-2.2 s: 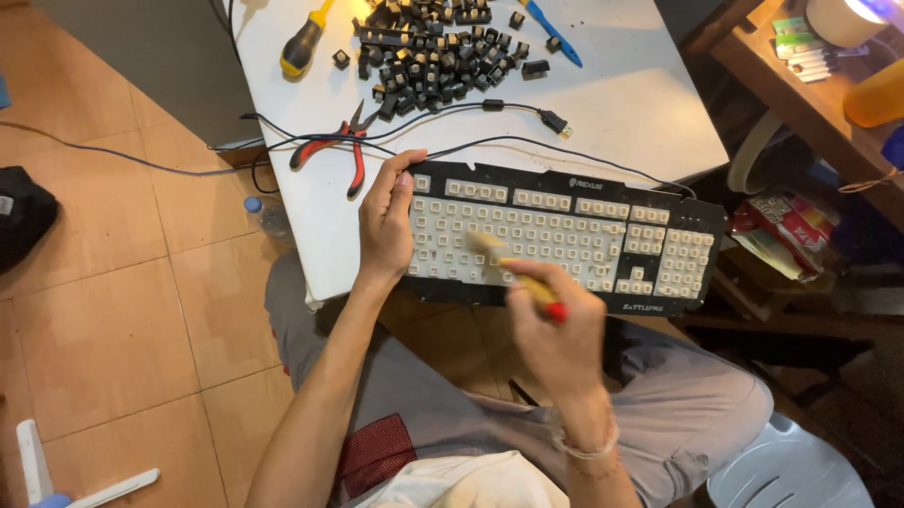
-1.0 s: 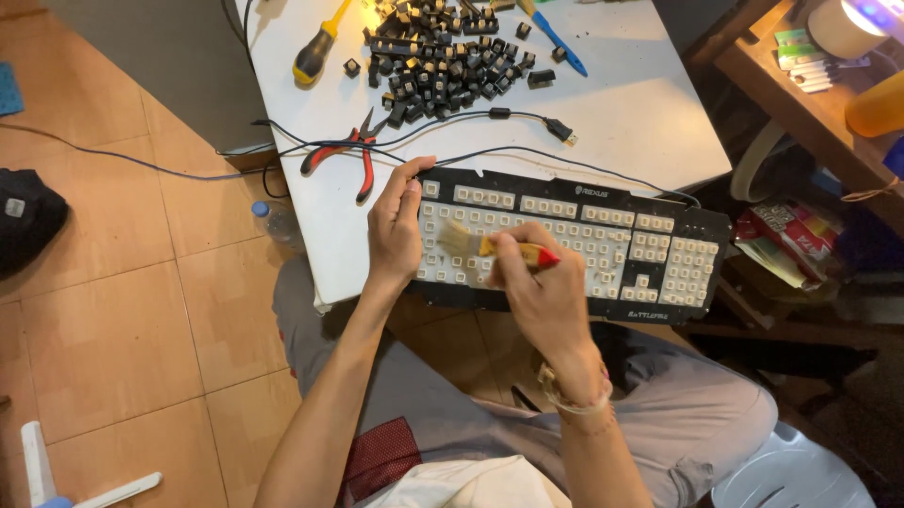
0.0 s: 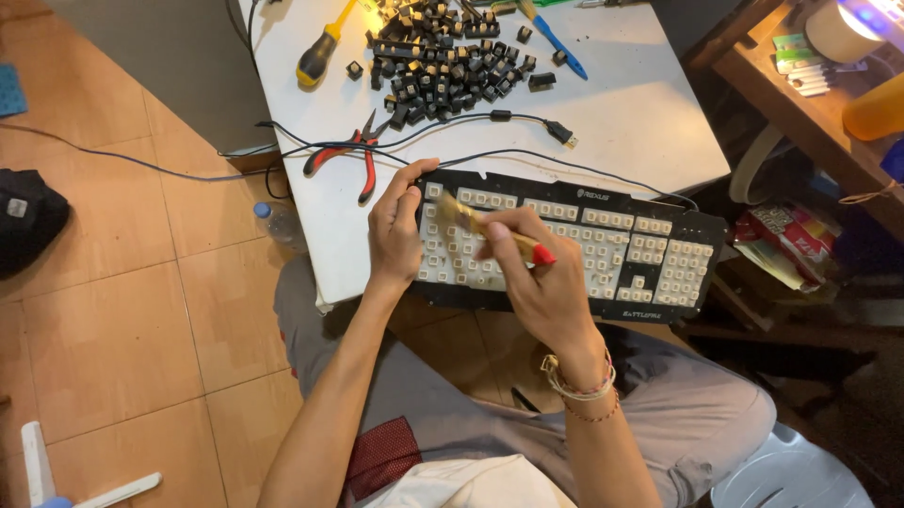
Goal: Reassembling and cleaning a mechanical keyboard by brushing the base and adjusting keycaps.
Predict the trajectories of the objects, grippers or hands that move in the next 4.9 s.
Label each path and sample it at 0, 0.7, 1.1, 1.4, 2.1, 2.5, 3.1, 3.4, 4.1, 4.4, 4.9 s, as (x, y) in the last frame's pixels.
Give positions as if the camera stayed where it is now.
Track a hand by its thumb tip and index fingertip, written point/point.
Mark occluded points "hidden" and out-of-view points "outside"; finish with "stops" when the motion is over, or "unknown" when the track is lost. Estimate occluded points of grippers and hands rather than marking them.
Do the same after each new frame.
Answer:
wooden paintbrush with red tip: (496, 231) (513, 271) (497, 281) (524, 280) (510, 292) (491, 313) (538, 287) (564, 278) (554, 247) (566, 247) (573, 254)
left hand: (411, 191)/(438, 165) (411, 190)/(430, 158) (403, 185)/(418, 152) (404, 186)/(419, 153) (410, 189)/(433, 164) (444, 193)/(433, 166) (460, 206)/(462, 182) (512, 259)/(466, 180) (514, 281)/(476, 179) (503, 277)/(487, 182) (514, 276)/(482, 182)
right hand: (491, 229)/(473, 238) (514, 267)/(501, 273) (504, 291)/(491, 276) (524, 289)/(507, 276) (514, 311)/(497, 292) (500, 335)/(487, 312) (541, 306)/(525, 286) (566, 285)/(550, 267) (559, 238)/(537, 252) (573, 239)/(548, 249) (571, 249)/(560, 253)

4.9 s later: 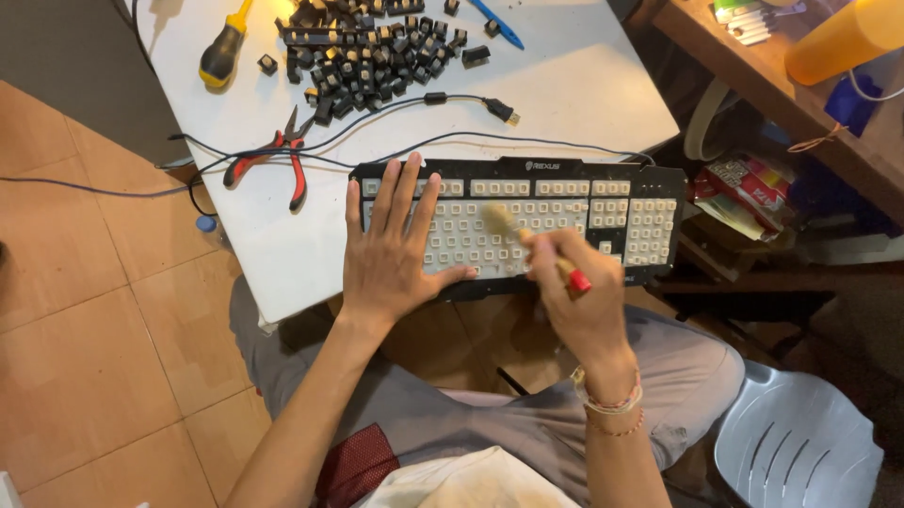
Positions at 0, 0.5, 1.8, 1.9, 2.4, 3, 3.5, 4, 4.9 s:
black keyboard without keycaps: (518, 226) (521, 230) (535, 235) stops
wooden paintbrush with red tip: (535, 247) (554, 237) (518, 224) (537, 215) (498, 217) (513, 214) (513, 247) (521, 233) (474, 251)
left hand: (480, 271)/(436, 176) (484, 277)/(412, 167) (485, 279)/(397, 166) (485, 279)/(398, 166) (489, 275)/(396, 166) (486, 272)/(397, 163) (485, 274)/(396, 161) (443, 305)/(386, 176) (452, 302)/(389, 178)
right hand: (533, 243)/(522, 246) (558, 219)/(534, 229) (521, 201)/(502, 222) (541, 185)/(511, 211) (501, 181)/(483, 218) (519, 177)/(493, 214) (507, 217)/(497, 234) (525, 203)/(512, 227) (448, 227)/(467, 253)

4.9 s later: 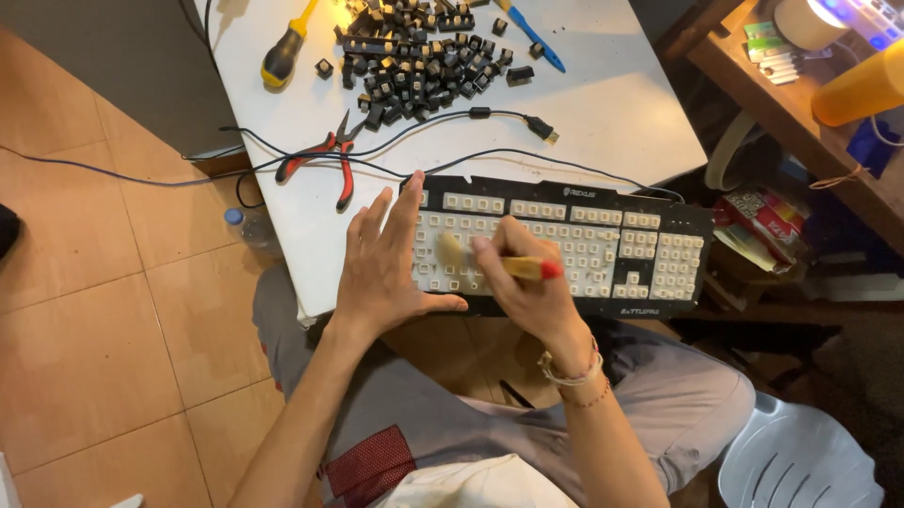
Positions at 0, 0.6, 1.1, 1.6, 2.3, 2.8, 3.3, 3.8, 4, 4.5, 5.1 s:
black keyboard without keycaps: (552, 248) (555, 246) (559, 249) (559, 248) (554, 242) (544, 239) (547, 242) (551, 243) (553, 239) (548, 229) (531, 209)
wooden paintbrush with red tip: (501, 261) (500, 266) (553, 266) (490, 275) (474, 294) (471, 308) (543, 320) (548, 334) (462, 322) (516, 316) (556, 282)
left hand: (470, 308)/(420, 183) (475, 309)/(421, 182) (455, 330)/(429, 187) (459, 321)/(431, 189) (459, 312)/(424, 193) (456, 304)/(430, 198) (458, 306)/(430, 197) (463, 307)/(429, 191) (461, 301)/(428, 192) (457, 299)/(419, 184) (434, 277)/(382, 178)
right hand: (478, 236)/(494, 263) (486, 250)/(496, 271) (585, 237)/(552, 262) (475, 271)/(482, 275) (459, 301)/(459, 282) (471, 308)/(463, 298) (536, 314)/(532, 304) (537, 325)/(537, 310) (455, 327)/(454, 307) (511, 319)/(511, 303) (580, 279)/(569, 255)

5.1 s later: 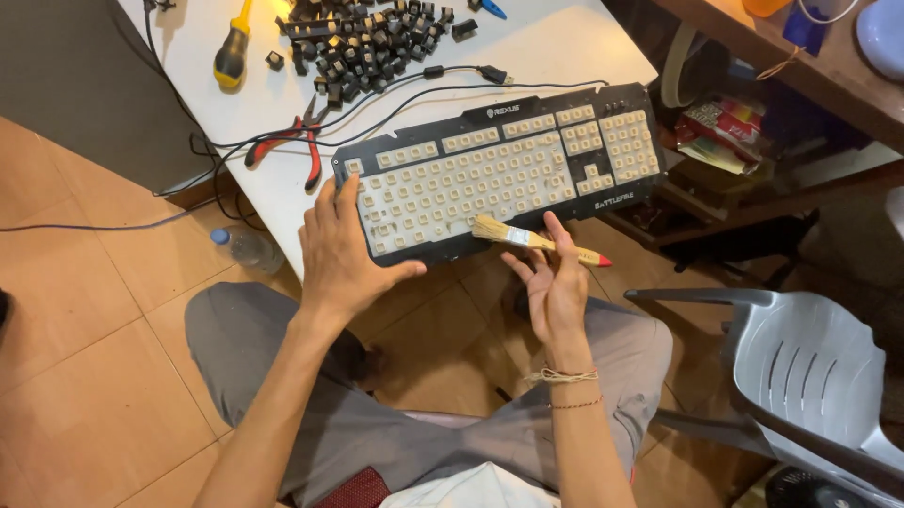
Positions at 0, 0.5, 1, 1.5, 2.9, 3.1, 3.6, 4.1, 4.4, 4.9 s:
black keyboard without keycaps: (501, 175) (491, 195) (496, 216) (489, 217) (493, 227) stops
wooden paintbrush with red tip: (541, 243) (536, 255) (444, 256) (489, 244) (464, 234) (469, 233) (464, 233) (449, 208) (443, 208) (470, 211)
left hand: (421, 261)/(349, 173) (344, 179)/(362, 181) (353, 180)/(368, 185) (359, 181)/(378, 187) (367, 188)/(385, 197) stops
right hand: (563, 234)/(549, 214) (562, 243)/(540, 231) (436, 263)/(432, 240) (470, 240)/(463, 233) (448, 240)/(436, 234) (453, 238)/(441, 232) (450, 227)/(441, 229) (444, 211)/(430, 197) (442, 208)/(427, 198) (460, 210)/(456, 220)

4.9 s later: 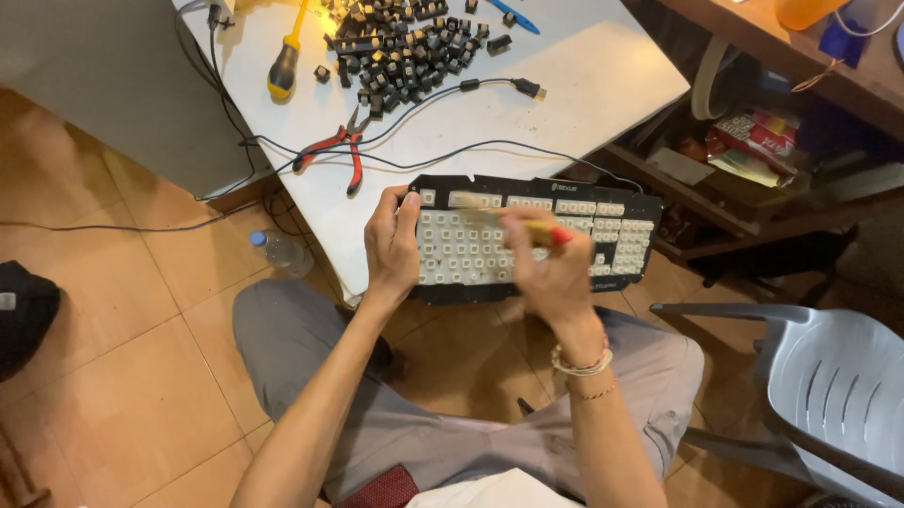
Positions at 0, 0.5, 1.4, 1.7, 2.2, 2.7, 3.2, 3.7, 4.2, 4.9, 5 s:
wooden paintbrush with red tip: (511, 219) (564, 210) (481, 274) (513, 260) (553, 276) (546, 273) (530, 267) (554, 239) (562, 229) (563, 245) (606, 246)
right hand: (502, 217)/(498, 227) (553, 204)/(546, 203) (473, 279)/(463, 268) (499, 262)/(491, 250) (537, 271)/(540, 269) (538, 271)/(529, 260) (529, 267)/(520, 255) (549, 246)/(541, 234) (550, 239)/(538, 227) (555, 247)/(542, 237) (592, 246)/(583, 240)

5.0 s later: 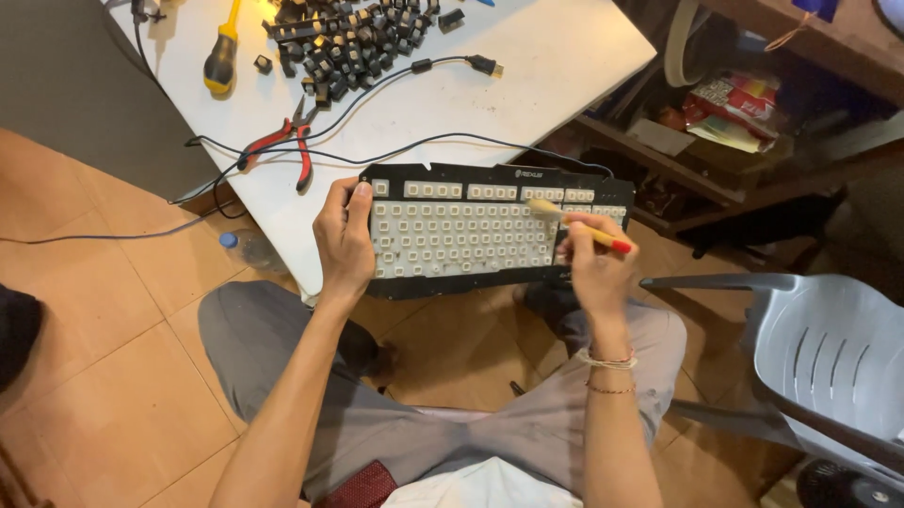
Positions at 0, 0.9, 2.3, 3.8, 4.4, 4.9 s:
wooden paintbrush with red tip: (579, 226) (486, 239) (489, 266) (502, 268) (466, 305) (445, 309)
right hand: (565, 227)/(555, 220) (479, 243)/(468, 235) (484, 256)/(476, 257) (496, 258)/(485, 268) (466, 293)/(458, 298) (442, 307)/(430, 303)

